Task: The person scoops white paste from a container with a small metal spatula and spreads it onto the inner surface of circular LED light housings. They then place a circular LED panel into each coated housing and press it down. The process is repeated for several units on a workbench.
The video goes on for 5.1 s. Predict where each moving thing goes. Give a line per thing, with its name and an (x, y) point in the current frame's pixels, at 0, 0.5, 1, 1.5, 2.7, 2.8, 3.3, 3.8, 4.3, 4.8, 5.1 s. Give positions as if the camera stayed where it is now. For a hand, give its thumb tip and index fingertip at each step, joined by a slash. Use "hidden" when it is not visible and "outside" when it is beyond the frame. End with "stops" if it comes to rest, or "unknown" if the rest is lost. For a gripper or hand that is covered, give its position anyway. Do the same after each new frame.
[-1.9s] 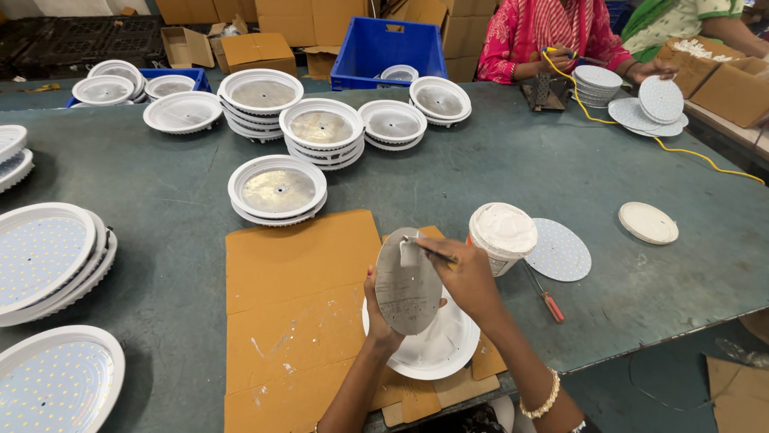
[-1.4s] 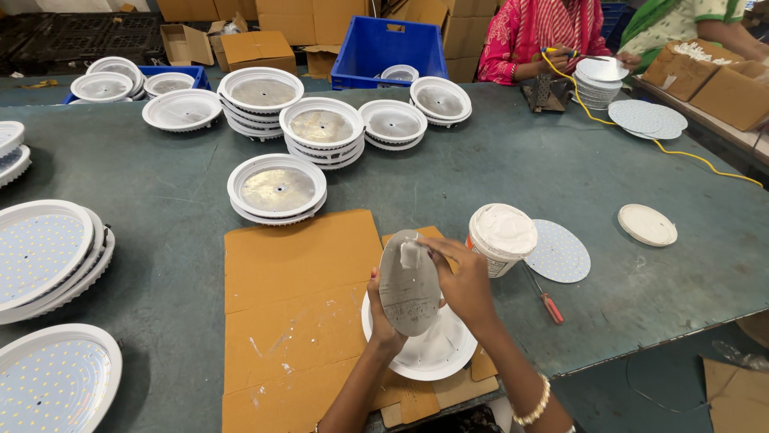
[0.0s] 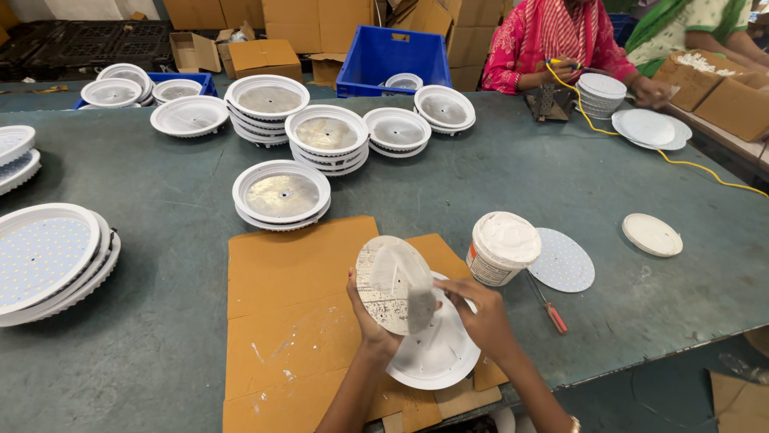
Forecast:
small metal spatula: (423, 303) (426, 311) (436, 291) (423, 300) (403, 275) (401, 287) (413, 277) (412, 282) (431, 317) (417, 325) (405, 305)
left hand: (350, 277)/(390, 258) (378, 291)/(388, 257) (388, 299)/(388, 252) (379, 290)/(387, 258) (358, 274)/(396, 259) (356, 274)/(395, 259) (352, 274)/(394, 258) (353, 276)/(394, 259) (352, 273)/(396, 257) (350, 278)/(385, 259) (345, 287)/(372, 262)
right hand: (450, 299)/(436, 282) (420, 310)/(419, 311) (430, 291)/(434, 297) (416, 300)/(417, 298) (412, 271)/(395, 255) (415, 289)/(396, 272) (439, 281)/(420, 266) (414, 290)/(396, 275) (445, 316)/(421, 301) (432, 318)/(413, 298) (415, 317)/(403, 285)

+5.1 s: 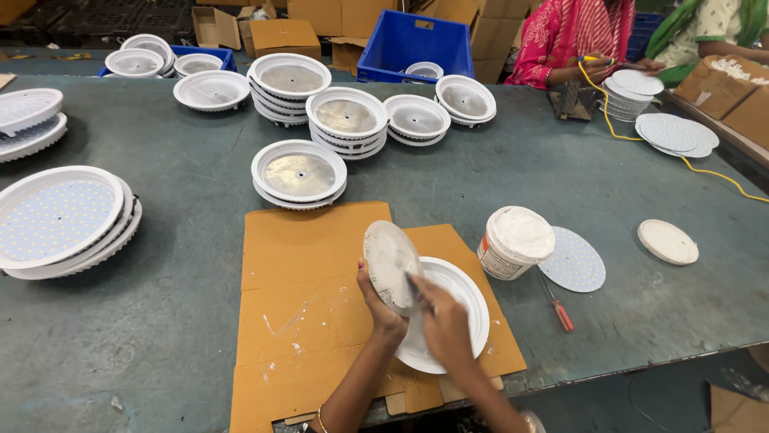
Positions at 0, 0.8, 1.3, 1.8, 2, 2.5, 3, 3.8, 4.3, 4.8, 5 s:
small metal spatula: (416, 291) (528, 317) (530, 322) (526, 322) (528, 324) (532, 320) (526, 318) (532, 320) (598, 291) (536, 232) (538, 237)
round LED panel: (393, 268) (457, 309) (458, 323) (225, 336) (98, 362) (133, 363) stops
white round light housing: (435, 315) (435, 315) (447, 318) (215, 329) (93, 355) (113, 362) stops
white round light housing: (299, 172) (299, 172) (299, 172) (299, 172) (299, 172) (299, 172) (300, 174) (302, 167) (400, 306) (418, 333) (422, 332)
left hand: (357, 270)/(385, 248) (477, 351)/(472, 292) (395, 299)/(379, 289) (162, 365)/(155, 369) (43, 399)/(47, 405) (273, 189)/(242, 186) (268, 169)/(241, 163) (276, 157)/(261, 145) (361, 330)/(364, 301) (385, 335)/(386, 320) (389, 331)/(390, 319)
right hand: (425, 304)/(415, 272) (535, 324)/(532, 310) (532, 327)/(529, 314) (530, 328)/(528, 319) (532, 329)/(530, 318) (535, 326)/(532, 313) (532, 324)/(526, 312) (538, 326)/(529, 313) (593, 292)/(587, 276) (544, 235)/(532, 229) (542, 240)/(530, 234)

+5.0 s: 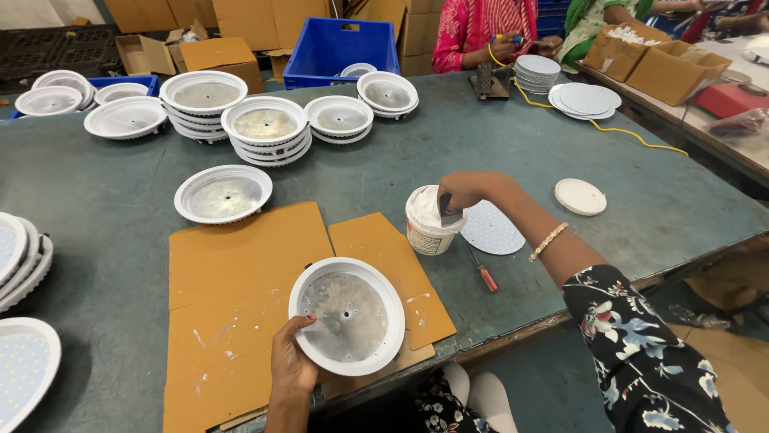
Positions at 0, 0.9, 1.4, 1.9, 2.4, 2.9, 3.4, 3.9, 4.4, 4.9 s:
small metal spatula: (448, 209) (440, 203) (445, 194) (414, 253) (373, 306) (444, 212) (429, 204) (448, 193) (436, 221) (378, 313)
white round light housing: (346, 316) (359, 324) (362, 325) (356, 315) (359, 315) stops
left hand: (308, 320)/(312, 309) (322, 322)/(322, 315) (323, 305)/(333, 299) (320, 291)/(319, 291) (330, 299)/(328, 276) (337, 300)/(334, 276) (338, 300)/(335, 276) (334, 301)/(332, 278) (326, 302)/(325, 281) (333, 304)/(331, 282)
right hand: (452, 211)/(442, 208) (436, 214)/(433, 193) (438, 197)/(445, 186) (417, 255)/(416, 245) (383, 332)/(369, 304) (452, 223)/(443, 214) (428, 198)/(424, 193) (450, 198)/(443, 188) (439, 229)/(433, 215) (392, 341)/(380, 312)

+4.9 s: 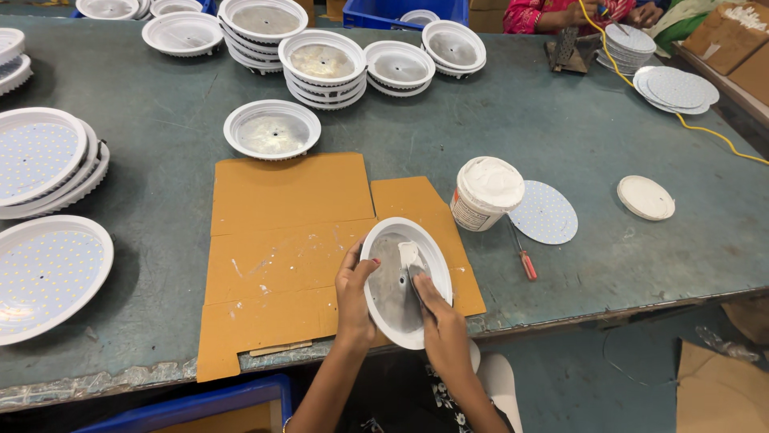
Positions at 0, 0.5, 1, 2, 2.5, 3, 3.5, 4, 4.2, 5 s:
small metal spatula: (416, 277) (455, 270) (446, 255) (425, 267) (447, 277) (451, 321) (464, 309) (440, 323) (457, 282) (446, 256)
white round light housing: (405, 283) (420, 292) (423, 293) (428, 276) (428, 275) (434, 284) (434, 293) (422, 285) stops
left hand: (374, 261)/(374, 238) (408, 276)/(400, 246) (414, 275)/(408, 246) (413, 240)/(412, 224) (409, 239)/(409, 223) (422, 261)/(415, 237) (433, 284)/(418, 254) (406, 266)/(396, 243) stops
right hand: (425, 306)/(417, 277) (456, 261)/(446, 263) (438, 257)/(433, 244) (428, 274)/(415, 255) (462, 292)/(443, 273) (448, 325)/(443, 305) (453, 307)/(448, 302) (443, 328)/(428, 307) (449, 287)/(438, 269) (438, 257)/(439, 249)

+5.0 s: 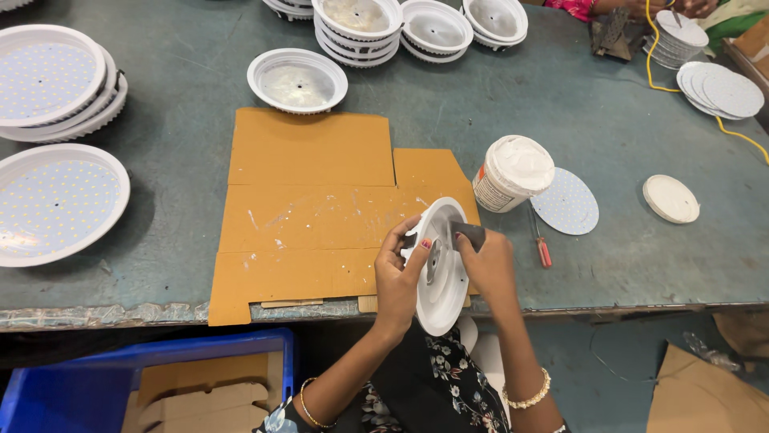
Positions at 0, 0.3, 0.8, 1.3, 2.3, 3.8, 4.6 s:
small metal spatula: (466, 236) (436, 267) (449, 255) (464, 293) hidden (449, 247) (465, 238)
left hand: (429, 244)/(420, 218) (426, 243)/(418, 218) (424, 239)/(418, 215) (427, 242)/(420, 218) (411, 228)/(413, 213) (420, 228)/(419, 210) (423, 229)/(423, 211)
right hand: (458, 236)/(459, 229) (442, 285)/(430, 262) (454, 262)/(445, 247) (459, 294)/(455, 279) (437, 290)/(420, 270) (456, 250)/(445, 231) (475, 251)/(464, 232)

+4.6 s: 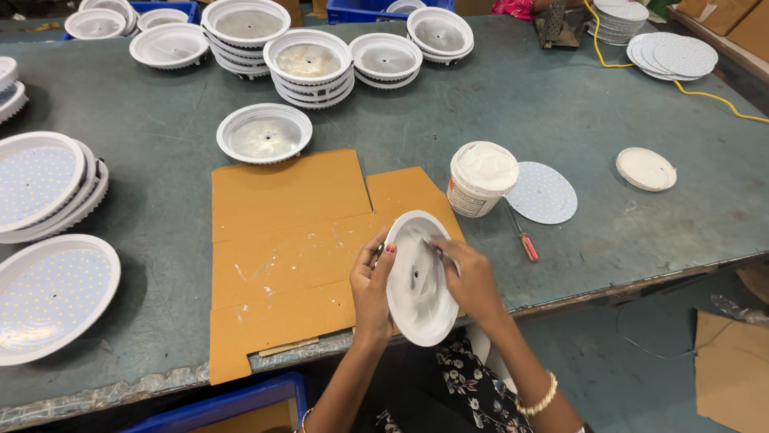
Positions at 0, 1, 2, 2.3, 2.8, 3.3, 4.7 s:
small metal spatula: (436, 248) (469, 301) (656, 322) (664, 327) (611, 253) (491, 210) (487, 152)
white round light housing: (422, 278) (423, 271) (407, 270) stops
round LED panel: (542, 192) (542, 192) (546, 193) (561, 194) (567, 277) (421, 279) (387, 263)
left hand: (390, 249)/(390, 231) (383, 236)/(392, 231) (571, 231)/(554, 189) (584, 218)/(573, 205) (553, 259)/(548, 249) (356, 274)/(404, 252) (321, 269)/(367, 241)
right hand: (448, 259)/(434, 243) (464, 303)/(455, 286) (664, 325)/(661, 314) (672, 329)/(671, 319) (620, 259)/(612, 245) (504, 209)/(503, 196) (481, 154)/(491, 143)

